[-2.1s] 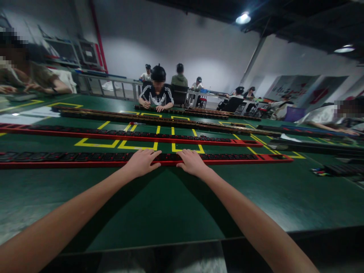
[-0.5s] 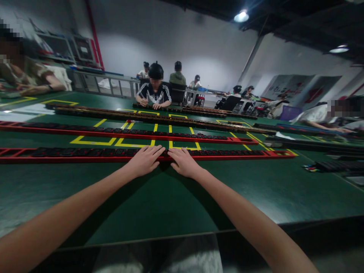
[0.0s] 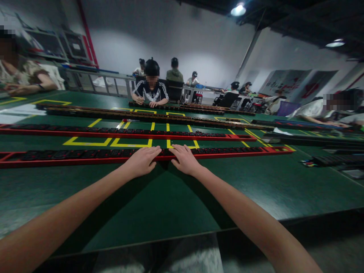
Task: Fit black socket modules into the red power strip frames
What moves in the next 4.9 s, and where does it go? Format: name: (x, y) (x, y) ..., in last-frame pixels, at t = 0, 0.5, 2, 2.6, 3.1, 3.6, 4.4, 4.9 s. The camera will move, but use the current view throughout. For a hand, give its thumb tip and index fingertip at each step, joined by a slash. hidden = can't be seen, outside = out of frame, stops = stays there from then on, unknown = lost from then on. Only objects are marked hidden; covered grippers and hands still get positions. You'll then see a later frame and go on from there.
left hand: (155, 161)/(161, 150) (157, 161)/(162, 151) (157, 162)/(162, 150) (157, 162)/(161, 150) (157, 162)/(161, 151) (157, 162)/(162, 150) (157, 162)/(161, 150) (153, 157)/(150, 148)

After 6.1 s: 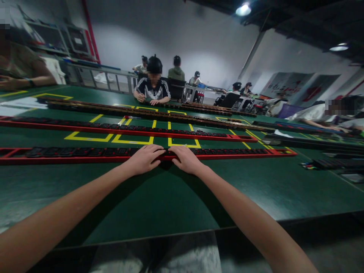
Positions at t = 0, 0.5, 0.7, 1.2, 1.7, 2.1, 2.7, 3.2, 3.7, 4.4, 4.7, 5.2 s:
left hand: (160, 160)/(166, 152) (159, 160)/(166, 152) (159, 161)/(166, 152) (160, 161)/(165, 151) (159, 161)/(166, 152) (159, 161)/(165, 152) (159, 161)/(166, 152) (157, 155)/(157, 147) (157, 153)/(157, 149) (152, 160)/(157, 148) (140, 160)/(140, 152) (147, 158)/(147, 146)
right hand: (172, 158)/(167, 150) (172, 159)/(167, 152) (172, 159)/(167, 153) (172, 159)/(166, 152) (172, 159)/(167, 151) (172, 159)/(167, 151) (172, 159)/(166, 154) (172, 160)/(167, 153) (172, 160)/(166, 153) (172, 159)/(167, 153) (173, 158)/(169, 149) (177, 160)/(178, 146)

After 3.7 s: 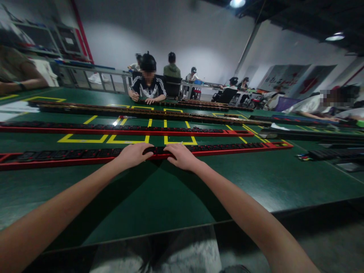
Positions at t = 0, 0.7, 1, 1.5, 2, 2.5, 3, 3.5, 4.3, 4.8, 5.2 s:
long red power strip frame with black socket modules: (155, 153) (156, 154) (155, 155) (157, 154) (163, 153) stops
left hand: (153, 152)/(154, 148) (149, 159)/(153, 147) (136, 160)/(136, 152) (144, 157)/(143, 146) (145, 156)/(142, 147) (145, 156)/(143, 147) (145, 156)/(143, 147) (145, 156)/(143, 147) (156, 159)/(163, 154) (155, 158)/(162, 150) (148, 152)/(146, 148)
right hand: (168, 158)/(163, 152) (169, 158)/(164, 151) (170, 156)/(166, 147) (174, 158)/(174, 144) (184, 156)/(180, 145) (171, 157)/(168, 147) (173, 154)/(172, 152) (173, 155)/(171, 152) stops

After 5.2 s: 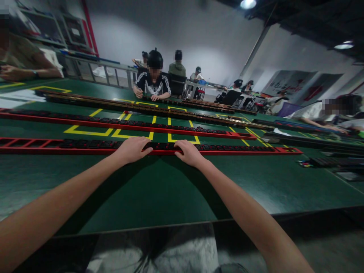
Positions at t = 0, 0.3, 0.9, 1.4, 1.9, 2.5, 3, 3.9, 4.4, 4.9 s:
long red power strip frame with black socket modules: (167, 149) (167, 149) (168, 148) (170, 148) (174, 147) stops
left hand: (152, 148)/(150, 143) (153, 148)/(151, 143) (147, 145)/(146, 140) (148, 144)/(148, 140) (149, 144)/(149, 140) (148, 143)/(148, 140) (146, 143)/(147, 139) (152, 149)/(157, 142) (161, 155)/(165, 144) (159, 156)/(165, 144)
right hand: (176, 152)/(173, 148) (176, 153)/(172, 145) (182, 152)/(186, 145) (172, 155)/(169, 144) (174, 155)/(170, 144) (174, 153)/(170, 144) (174, 153)/(170, 144) (173, 153)/(169, 144) (173, 153)/(170, 145) (176, 149)/(174, 149)

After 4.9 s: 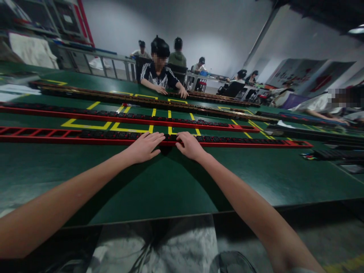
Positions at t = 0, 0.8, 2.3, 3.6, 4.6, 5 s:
left hand: (160, 150)/(165, 137) (160, 150)/(165, 138) (160, 150)/(165, 138) (154, 139)/(156, 133) (152, 141)/(155, 135) (149, 142)/(144, 134)
right hand: (177, 143)/(175, 142) (174, 146)/(170, 137) (177, 142)/(174, 134) (172, 149)/(166, 138) stops

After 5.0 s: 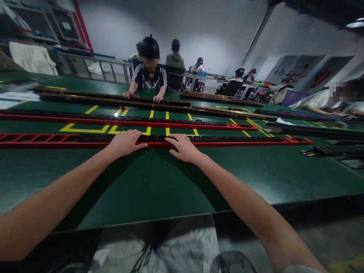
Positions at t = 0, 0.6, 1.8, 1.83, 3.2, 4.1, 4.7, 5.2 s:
left hand: (147, 144)/(142, 136) (154, 146)/(155, 136) (152, 148)/(158, 137) (152, 148)/(158, 137) (153, 149)/(159, 137) (148, 139)/(150, 136) (149, 139)/(150, 138) (147, 139)/(150, 139)
right hand: (170, 150)/(164, 139) (167, 151)/(161, 142) (165, 153)/(159, 138) (164, 153)/(158, 138) (164, 153)/(158, 141) (165, 153)/(158, 140) (165, 153)/(159, 140) (153, 150)/(147, 138)

